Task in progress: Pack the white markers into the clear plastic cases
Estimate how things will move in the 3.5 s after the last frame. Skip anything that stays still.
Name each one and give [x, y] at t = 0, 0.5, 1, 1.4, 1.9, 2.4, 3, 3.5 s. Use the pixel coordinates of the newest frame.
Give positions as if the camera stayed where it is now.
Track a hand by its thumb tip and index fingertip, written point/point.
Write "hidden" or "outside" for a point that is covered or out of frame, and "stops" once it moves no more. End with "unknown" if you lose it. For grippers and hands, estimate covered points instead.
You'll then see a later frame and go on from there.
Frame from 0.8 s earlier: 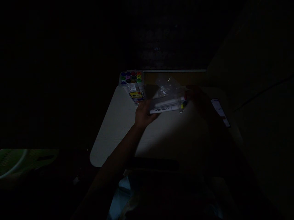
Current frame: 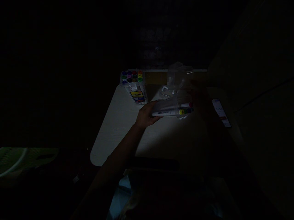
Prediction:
clear plastic marker case with hinged lid: [170, 107] [169, 107] [170, 103] [169, 100] [166, 102] stops
left hand: [163, 118]/[159, 102] [163, 117]/[158, 102] [163, 115]/[156, 102] [162, 116]/[156, 103] [163, 118]/[160, 107] stops

